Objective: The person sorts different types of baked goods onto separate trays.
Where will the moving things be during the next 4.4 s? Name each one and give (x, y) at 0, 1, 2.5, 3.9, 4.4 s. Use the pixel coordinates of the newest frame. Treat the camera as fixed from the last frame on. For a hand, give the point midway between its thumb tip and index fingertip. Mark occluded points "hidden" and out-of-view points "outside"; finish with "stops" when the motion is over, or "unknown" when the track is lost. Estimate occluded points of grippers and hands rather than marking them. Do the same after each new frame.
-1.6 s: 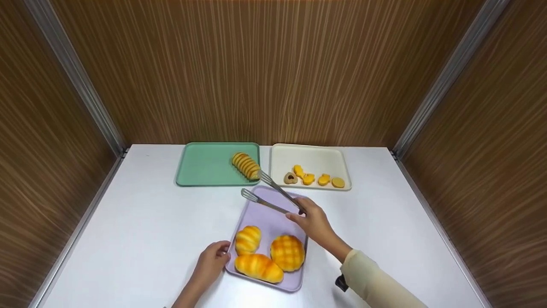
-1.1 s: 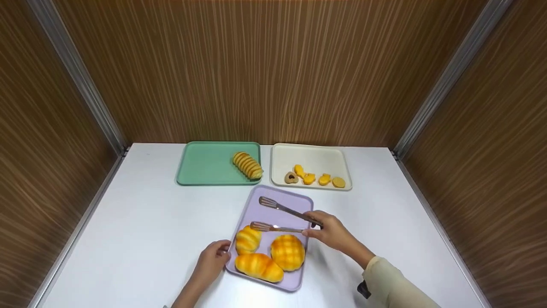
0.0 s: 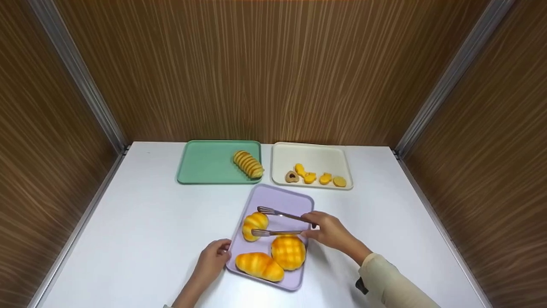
metal tongs: (284, 223) (280, 218) (253, 183) (259, 187) (277, 202)
small croissant roll: (255, 226) (250, 218) (230, 177) (228, 172) (228, 172)
right hand: (305, 224) (300, 220) (266, 190) (276, 192) (299, 208)

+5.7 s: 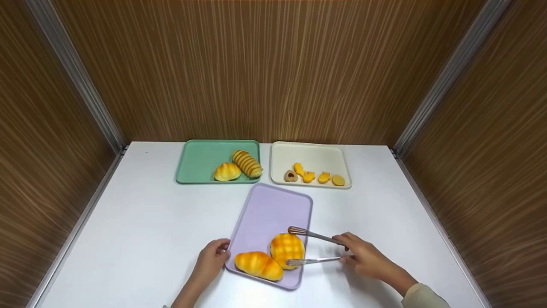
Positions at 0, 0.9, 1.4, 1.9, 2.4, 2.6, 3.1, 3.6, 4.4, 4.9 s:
metal tongs: (317, 248) (316, 250) (315, 249) (315, 239) (300, 223) (289, 217) (276, 202) (267, 186) (244, 166) (233, 159)
round checkered bun: (287, 251) (287, 250) (287, 249) (285, 237) (271, 214) (262, 208) (252, 189) (246, 170) (227, 153) (220, 148)
right hand: (340, 247) (340, 246) (338, 247) (337, 238) (320, 226) (310, 222) (296, 209) (282, 196) (259, 174) (245, 167)

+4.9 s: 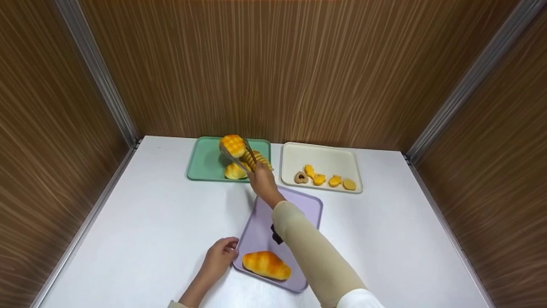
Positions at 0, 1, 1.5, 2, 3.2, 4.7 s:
metal tongs: (245, 158) (244, 159) (253, 162) (276, 186) (303, 266) (300, 257)
long croissant: (267, 265) (267, 265) (267, 265) (267, 265) (267, 265) (269, 248)
right hand: (257, 167) (254, 167) (267, 168) (295, 196) (330, 268) (324, 266)

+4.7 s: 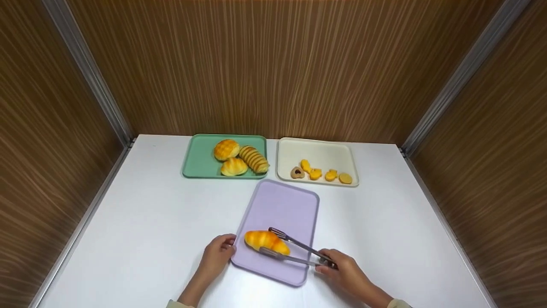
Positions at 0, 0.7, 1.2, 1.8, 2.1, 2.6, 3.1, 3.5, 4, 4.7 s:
metal tongs: (297, 252) (294, 245) (283, 223) (252, 191) (239, 187) (226, 179) (224, 177) (221, 176) (222, 173) (250, 174)
long croissant: (267, 243) (263, 236) (253, 209) (226, 179) (212, 173) (204, 167) stops
right hand: (321, 260) (318, 254) (306, 234) (274, 204) (260, 198) (245, 190) (240, 186) (237, 182) (239, 183) (272, 186)

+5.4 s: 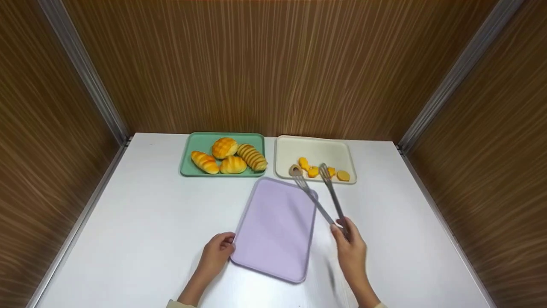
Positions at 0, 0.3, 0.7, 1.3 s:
metal tongs: (324, 200) (350, 220) stops
right hand: (342, 219) (363, 234) stops

